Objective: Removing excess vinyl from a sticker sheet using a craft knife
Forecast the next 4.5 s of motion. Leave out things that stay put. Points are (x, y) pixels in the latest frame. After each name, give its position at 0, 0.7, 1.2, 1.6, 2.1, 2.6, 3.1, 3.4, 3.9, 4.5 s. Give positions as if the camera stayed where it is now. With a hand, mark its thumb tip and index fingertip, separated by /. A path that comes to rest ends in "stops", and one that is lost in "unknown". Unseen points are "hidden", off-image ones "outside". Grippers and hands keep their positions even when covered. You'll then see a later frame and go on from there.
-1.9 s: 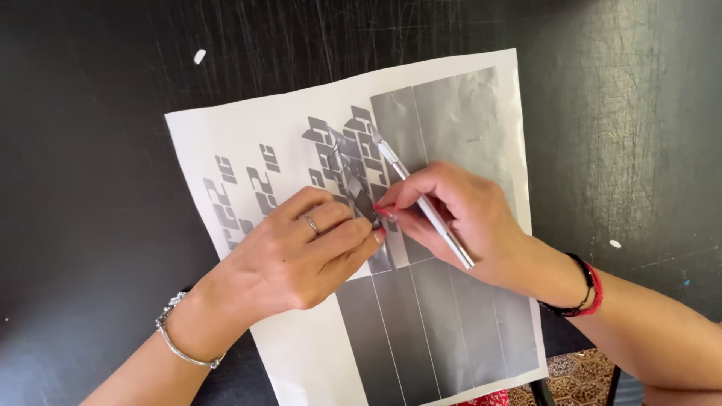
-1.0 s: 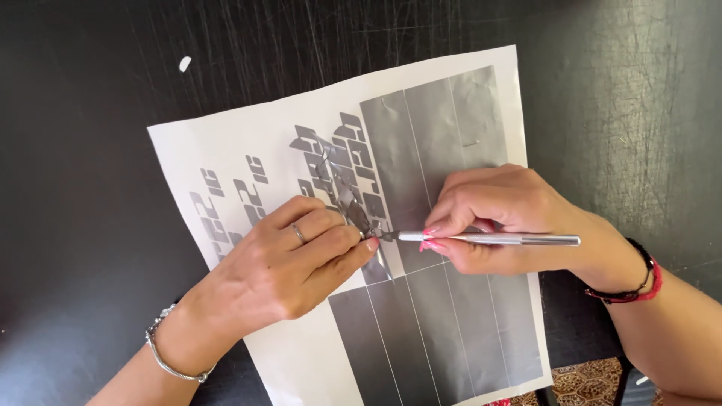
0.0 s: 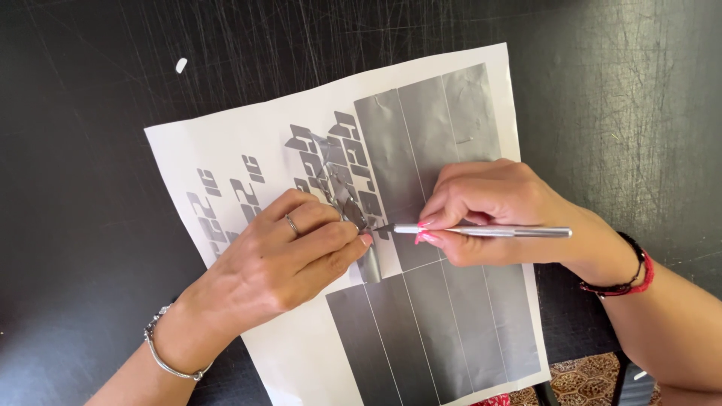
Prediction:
white sticker sheet with silver lettering: (368, 238) (368, 237) (368, 238) (368, 238) (369, 237) (369, 237) (368, 237) (368, 236) (368, 237) (376, 260)
strip of excess silver vinyl: (349, 206) (347, 206) (347, 207) (346, 207) (346, 206) (346, 205) (346, 206) (344, 206) (339, 220) (228, 133)
left hand: (368, 233)/(345, 251) (361, 243)/(350, 252) (343, 233)/(348, 246) (348, 231)/(351, 245) (343, 228)/(339, 257) (337, 228)/(339, 253) (335, 228)/(341, 251) (335, 251)/(338, 256) (325, 262)/(307, 267) (190, 120)/(183, 131)
right hand: (420, 237)/(438, 238) (418, 238)/(440, 239) (416, 235)/(436, 240) (429, 232)/(438, 237) (420, 229)/(438, 235) (420, 237)/(444, 239) (421, 236)/(436, 237) (426, 233)/(445, 236) (431, 222)/(443, 233) (435, 222)/(448, 229)

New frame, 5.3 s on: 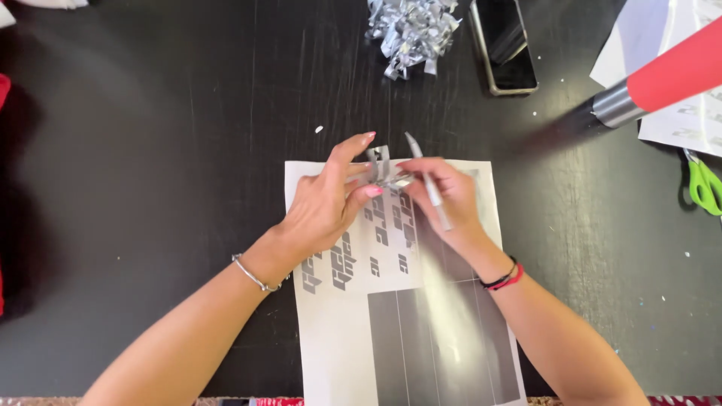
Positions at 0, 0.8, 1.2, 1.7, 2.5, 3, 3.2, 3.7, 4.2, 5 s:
silver craft knife: (429, 182) (474, 161) (475, 159) (497, 218) (468, 260) (475, 271) (472, 269) (495, 246) (498, 225) (498, 224)
tiny silver vinyl scrap: (411, 239) (411, 239) (411, 239) (411, 239) (411, 239) (418, 264) (416, 259) (432, 241) hidden hidden
left hand: (381, 188)/(369, 144) (354, 39)/outside (384, 73)/(403, 46) (406, 281)/(407, 223) (406, 266)/(407, 232) (416, 274)/(413, 262) (406, 255)/(404, 263) (431, 242)/(423, 204) (426, 106)/(401, 127) (360, 54)/(382, 48)
right hand: (404, 185)/(404, 167) (451, 159)/(450, 150) (452, 155)/(453, 145) (479, 214)/(476, 208) (441, 256)/(442, 256) (452, 277)/(449, 271) (453, 280)/(445, 267) (482, 249)/(473, 246) (482, 220)/(482, 225) (483, 219)/(479, 224)

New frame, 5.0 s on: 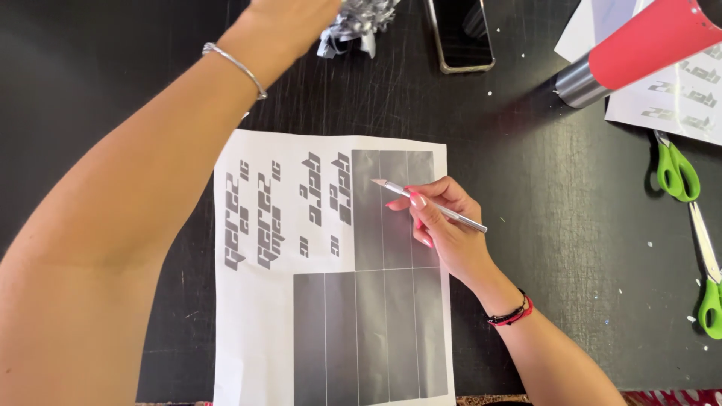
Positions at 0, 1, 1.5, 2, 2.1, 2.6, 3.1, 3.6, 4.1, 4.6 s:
silver craft knife: (431, 204) (434, 203) (433, 202) (435, 201) (435, 201) (459, 211) (422, 220) (340, 147) stops
white sticker sheet with silver lettering: (333, 268) (333, 268) (333, 268) (333, 268) (333, 268) (363, 232) (399, 262) (377, 237) stops
right hand: (415, 199)/(413, 204) (419, 193)/(414, 192) (418, 191)/(412, 191) (419, 191)/(414, 191) (420, 193)/(415, 197) (439, 206)/(417, 188) (412, 203)/(387, 187) (309, 155)/(322, 167) (305, 162)/(321, 176) (305, 162)/(318, 180)

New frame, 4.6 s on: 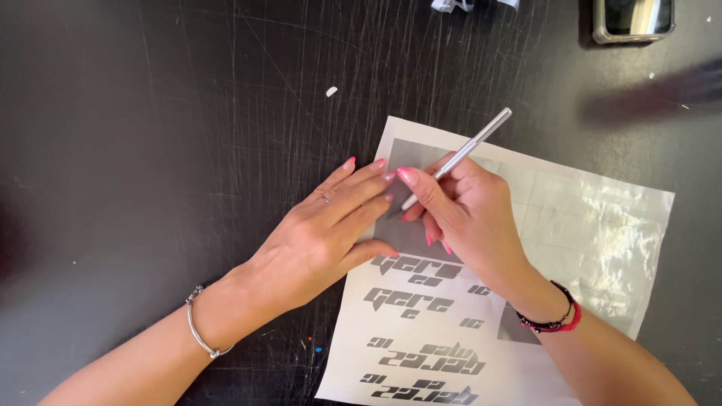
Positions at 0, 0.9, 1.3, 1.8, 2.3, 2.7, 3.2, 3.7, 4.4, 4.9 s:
silver craft knife: (453, 161) (479, 162) (495, 161) (465, 207) (441, 219) (451, 227) (455, 228) (472, 204) (451, 255) (474, 245)
white sticker sheet with silver lettering: (498, 276) (508, 277) (509, 280) (515, 280) (510, 275) (510, 274) (511, 271) (511, 272) (498, 276) (501, 273)
strip of excess silver vinyl: (412, 237) (413, 238) (423, 242) (425, 243) (412, 240) (410, 241) (407, 241) (421, 247) (422, 250) (443, 246)
left hand: (399, 251)/(390, 200) (382, 217)/(378, 227) (385, 241)/(370, 262) (389, 250)/(382, 257) (386, 238)/(385, 235) (387, 239)/(378, 243) (386, 256)/(386, 260) (399, 267)/(391, 272) (409, 270)/(419, 271) (402, 272)/(409, 254)
right hand: (407, 173)/(417, 193) (430, 165)/(437, 189) (448, 160)/(449, 180) (436, 200)/(417, 197) (415, 235)/(425, 225) (418, 242)/(427, 238) (424, 248)/(433, 240) (437, 241)/(453, 219) (413, 267)/(433, 260) (456, 238)/(463, 253)

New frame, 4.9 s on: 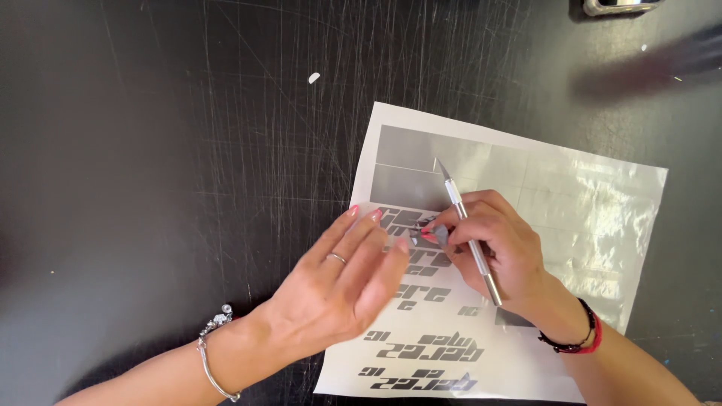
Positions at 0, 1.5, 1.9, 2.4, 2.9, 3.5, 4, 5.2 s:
left hand: (396, 264)/(403, 245) (388, 256)/(405, 260) (392, 270)/(408, 265) (405, 268)/(404, 248) (389, 258)/(398, 244) (356, 240)/(383, 226) (361, 239)/(386, 228) (369, 238)/(402, 233)
right hand: (450, 225)/(457, 241) (428, 272)/(456, 230) (435, 235)/(445, 226) (436, 242)/(456, 225) (443, 244)/(462, 229) (438, 241)/(458, 226) (437, 242)/(458, 228) (449, 241)/(456, 240)

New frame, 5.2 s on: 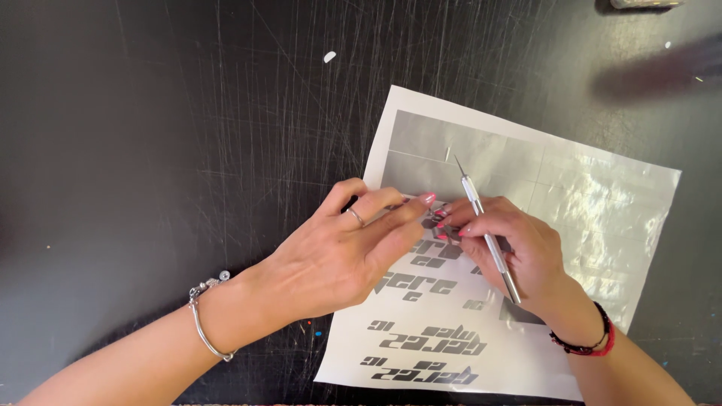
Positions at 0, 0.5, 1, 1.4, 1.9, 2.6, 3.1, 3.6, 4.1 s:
left hand: (384, 228)/(419, 224) (382, 221)/(415, 229) (388, 224)/(422, 228) (388, 222)/(419, 230) (399, 230)/(415, 234) (406, 236)/(417, 235) (420, 240)/(413, 241) (419, 244)/(414, 241) (424, 250)/(423, 241)
right hand: (462, 235)/(470, 234) (472, 232)/(476, 222) (467, 234)/(477, 222) (464, 234)/(472, 222) (458, 232)/(472, 216) (460, 233)/(470, 213) (452, 224)/(466, 215) (461, 224)/(470, 220) (459, 221)/(472, 213)

